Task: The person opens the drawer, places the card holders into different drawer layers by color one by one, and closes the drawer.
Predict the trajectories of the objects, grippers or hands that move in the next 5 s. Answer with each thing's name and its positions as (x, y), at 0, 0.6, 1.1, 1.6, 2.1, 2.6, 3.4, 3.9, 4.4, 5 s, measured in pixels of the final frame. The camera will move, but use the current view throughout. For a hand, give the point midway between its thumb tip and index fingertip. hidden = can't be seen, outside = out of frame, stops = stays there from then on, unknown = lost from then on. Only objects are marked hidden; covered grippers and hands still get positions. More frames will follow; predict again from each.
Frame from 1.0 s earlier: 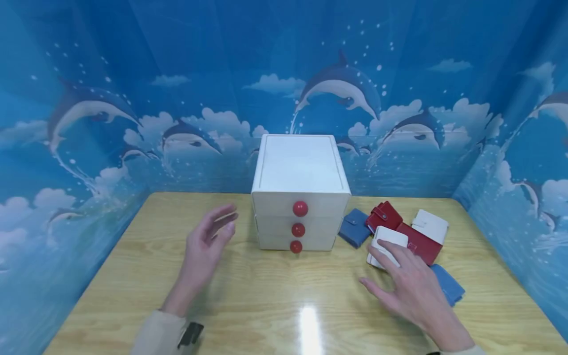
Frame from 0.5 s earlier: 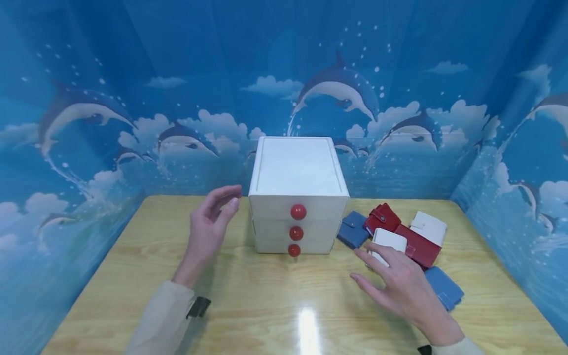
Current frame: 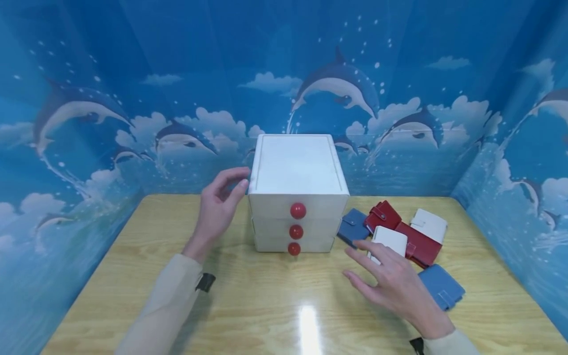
left hand: (247, 176) (258, 172) stops
right hand: (345, 265) (336, 261) (327, 252) (315, 245) (303, 236) (294, 228) (292, 220) (291, 222) (292, 226) (293, 234)

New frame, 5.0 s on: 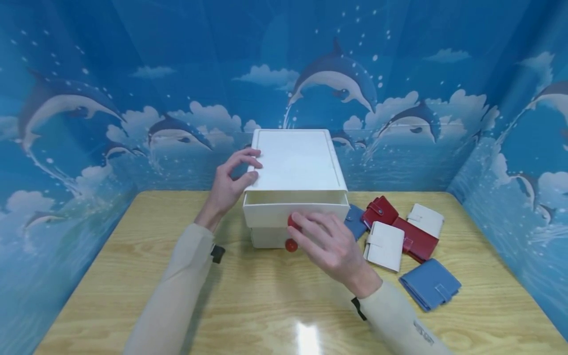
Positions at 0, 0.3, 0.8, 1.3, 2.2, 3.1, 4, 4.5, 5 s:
white drawer with red knob: (296, 211) (296, 215) (296, 219) (296, 223) (295, 225) (295, 230) stops
right hand: (291, 231) (292, 238) (293, 246) (294, 252) (293, 259) (297, 266) (343, 248) (365, 234) (372, 230)

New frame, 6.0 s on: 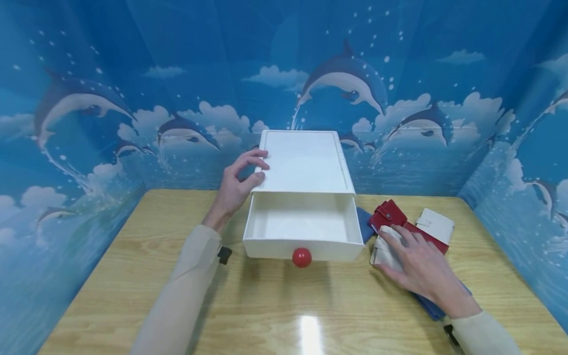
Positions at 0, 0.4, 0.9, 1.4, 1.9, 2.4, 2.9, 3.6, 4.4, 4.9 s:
white card holder with strap: (389, 248) (390, 248) (390, 250) (391, 248) (394, 242) (397, 241) (400, 237) (401, 232) (400, 223) (399, 222)
right hand: (378, 250) (379, 255) (377, 260) (380, 256) (383, 252) (389, 253) (402, 245) (406, 241) (416, 240) (420, 241)

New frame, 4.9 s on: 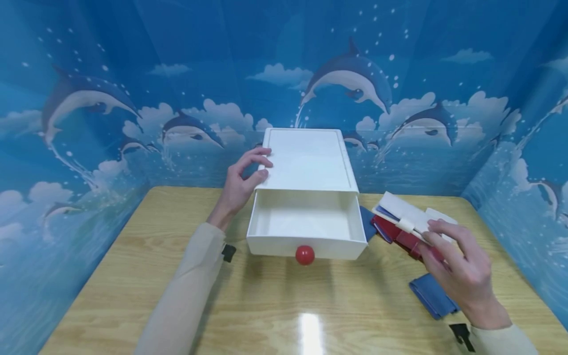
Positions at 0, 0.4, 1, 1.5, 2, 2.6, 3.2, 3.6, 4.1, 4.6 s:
white card holder with strap: (405, 219) (403, 218) (396, 222) (386, 222) (378, 219) (363, 216) (345, 211) (332, 213) (317, 208) (308, 208)
right hand: (423, 240) (425, 241) (417, 247) (406, 251) (397, 247) (382, 237) (359, 228) (346, 222) (332, 206) (322, 209)

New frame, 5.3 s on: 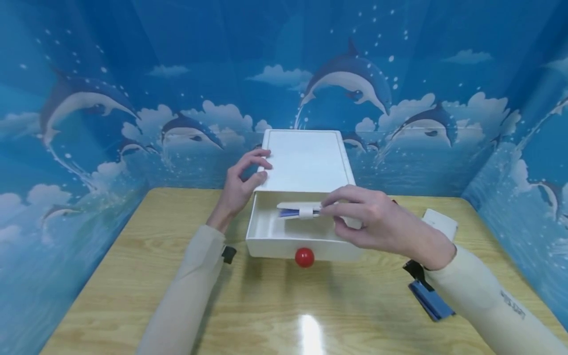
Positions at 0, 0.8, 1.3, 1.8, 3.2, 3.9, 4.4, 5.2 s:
right hand: (329, 223) (349, 208) (380, 192) (400, 188) (425, 203) (431, 213) (435, 223) (439, 226)

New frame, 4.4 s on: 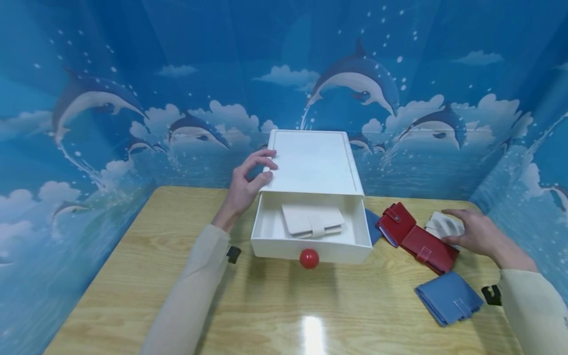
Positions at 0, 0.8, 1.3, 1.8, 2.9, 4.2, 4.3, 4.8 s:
white card holder with strap: (446, 228) (444, 228) (446, 229) (448, 226) (447, 227) (441, 213) (440, 212) (435, 211)

